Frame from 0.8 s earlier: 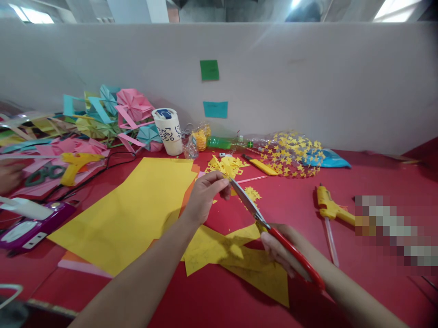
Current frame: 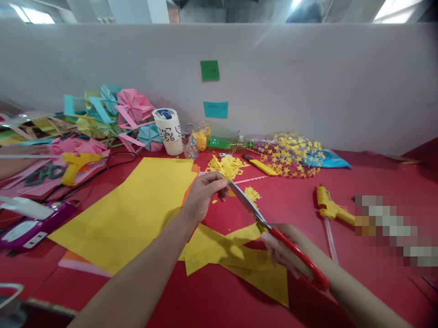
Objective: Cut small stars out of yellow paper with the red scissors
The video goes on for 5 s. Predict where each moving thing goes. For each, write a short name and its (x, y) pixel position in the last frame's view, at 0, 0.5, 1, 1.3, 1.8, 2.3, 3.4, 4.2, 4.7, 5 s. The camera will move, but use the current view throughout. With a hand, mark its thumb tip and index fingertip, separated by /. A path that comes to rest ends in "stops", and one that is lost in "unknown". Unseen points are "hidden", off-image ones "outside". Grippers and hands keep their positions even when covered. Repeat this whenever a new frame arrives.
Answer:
red-handled scissors: (266, 226) (266, 226) (266, 226) (266, 225) (266, 227) (266, 227) (290, 203) stops
short yellow paper strip with star holes: (225, 175) (225, 174) (226, 174) (226, 173) (225, 173) (224, 174) (224, 216) (222, 218) (213, 188) (211, 187)
left hand: (227, 182)/(225, 188) (227, 182)/(225, 189) (227, 182)/(227, 194) (230, 184)/(228, 196) (230, 184)/(229, 196) (229, 185)/(227, 197) (236, 191)/(229, 201) (243, 206)/(232, 199) (218, 185)/(213, 184) (247, 243)/(240, 227)
right hand: (255, 232)/(272, 251) (253, 234)/(275, 250) (255, 233)/(273, 251) (258, 235)/(273, 252) (255, 233)/(272, 251) (253, 233)/(272, 251) (283, 199)/(278, 222) (278, 201)/(282, 222) stops

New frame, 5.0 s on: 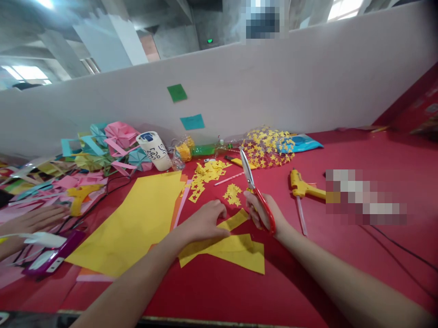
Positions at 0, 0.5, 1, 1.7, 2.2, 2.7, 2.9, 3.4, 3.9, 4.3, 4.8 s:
red-handled scissors: (255, 191) (259, 188) (253, 191) (256, 190) (262, 187) (259, 190) (254, 193) (243, 211) (242, 214) stops
long yellow paper strip with drawn stars: (219, 230) (216, 224) (218, 223) (216, 207) (224, 193) (215, 203) (215, 205) (175, 197) (182, 195) (180, 200) (180, 196)
left hand: (229, 232)/(223, 220) (227, 217)/(228, 216) (232, 213)/(223, 219) (239, 217)/(241, 225) (232, 204)/(232, 209) (230, 203)/(232, 218) (230, 202)/(231, 220) (196, 180)/(202, 187) (202, 183)/(207, 197) stops
right hand: (244, 191)/(251, 207) (245, 190)/(254, 203) (237, 203)/(249, 209) (241, 200)/(253, 212) (245, 190)/(261, 209) (240, 200)/(252, 214) (237, 201)/(249, 213) (231, 224)/(251, 227) (228, 228)/(250, 231) (228, 224)/(245, 234) (227, 225)/(245, 234)

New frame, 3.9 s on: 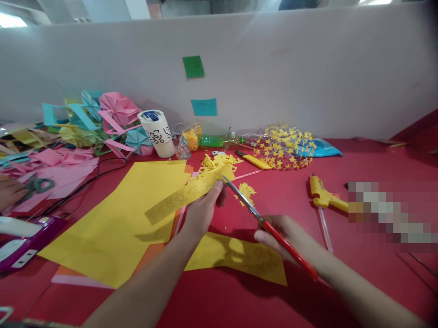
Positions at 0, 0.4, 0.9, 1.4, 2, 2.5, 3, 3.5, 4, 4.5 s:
red-handled scissors: (264, 222) (264, 225) (264, 224) (264, 224) (264, 224) (264, 224) (263, 223) (262, 225) (255, 229) (253, 230)
long yellow paper strip with drawn stars: (192, 190) (189, 196) (189, 191) (186, 188) (188, 186) (190, 184) (192, 184) (188, 208) (199, 231) (200, 234)
left hand: (221, 180)/(224, 197) (219, 181)/(224, 197) (219, 182)/(223, 197) (218, 182)/(222, 192) (218, 182)/(221, 192) (218, 182)/(220, 192) (218, 182)/(221, 192) (219, 178)/(225, 195) (227, 189)/(229, 189) (227, 197)/(222, 183)
right hand: (248, 237)/(271, 243) (248, 232)/(266, 246) (247, 234)/(268, 247) (249, 232)/(271, 245) (248, 231)/(267, 248) (249, 230)/(266, 247) (249, 231)/(267, 246) (247, 232)/(264, 250) (245, 231)/(252, 255) (244, 231)/(247, 256)

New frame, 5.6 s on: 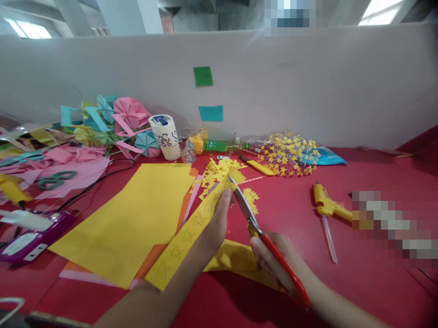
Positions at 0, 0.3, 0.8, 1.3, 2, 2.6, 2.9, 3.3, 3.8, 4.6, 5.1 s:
red-handled scissors: (260, 234) (262, 233) (265, 231) (266, 231) (267, 231) (270, 229) (270, 229) (270, 229) (270, 229) (267, 227) (266, 229)
long yellow paper strip with drawn stars: (187, 202) (182, 194) (184, 169) (199, 173) (202, 173) (206, 170) (208, 173) (209, 175) (209, 175) (202, 178) (201, 183)
right hand: (246, 235)/(261, 259) (246, 235)/(263, 256) (251, 235)/(269, 254) (253, 234)/(269, 254) (252, 232)/(268, 253) (258, 234)/(277, 252) (256, 237)/(279, 252) (256, 239)/(278, 254) (256, 240)/(278, 253) (259, 235)/(272, 255) (259, 234)/(264, 257)

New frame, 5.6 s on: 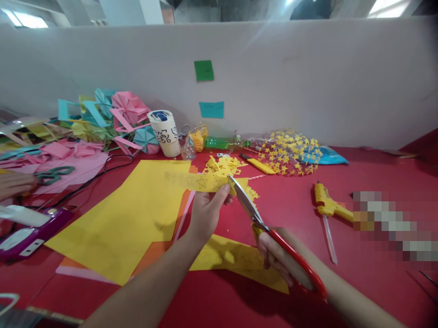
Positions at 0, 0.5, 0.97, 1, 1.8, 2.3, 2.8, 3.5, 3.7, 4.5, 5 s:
long yellow paper strip with drawn stars: (200, 182) (200, 181) (203, 177) (203, 177) (218, 172) (219, 175) (222, 173) (224, 176) stops
left hand: (228, 185)/(232, 197) (227, 185)/(230, 192) (223, 185)/(223, 194) (222, 185)/(223, 193) (216, 179)/(214, 187) (219, 182)/(221, 187) (217, 178)/(215, 188) stops
right hand: (248, 234)/(261, 256) (251, 232)/(267, 254) (248, 242)/(270, 255) (249, 241)/(270, 255) (248, 244)/(273, 261) (249, 239)/(272, 255) (251, 244)/(272, 260) (260, 240)/(271, 261) (260, 240)/(270, 260) (258, 240)/(271, 259) (254, 243)/(270, 260)

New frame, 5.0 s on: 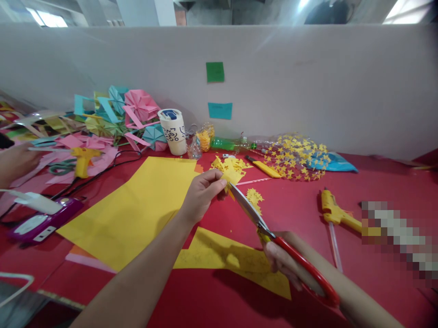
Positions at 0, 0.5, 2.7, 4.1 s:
left hand: (226, 181)/(224, 189) (225, 181)/(223, 189) (232, 185)/(235, 192) (225, 179)/(228, 179)

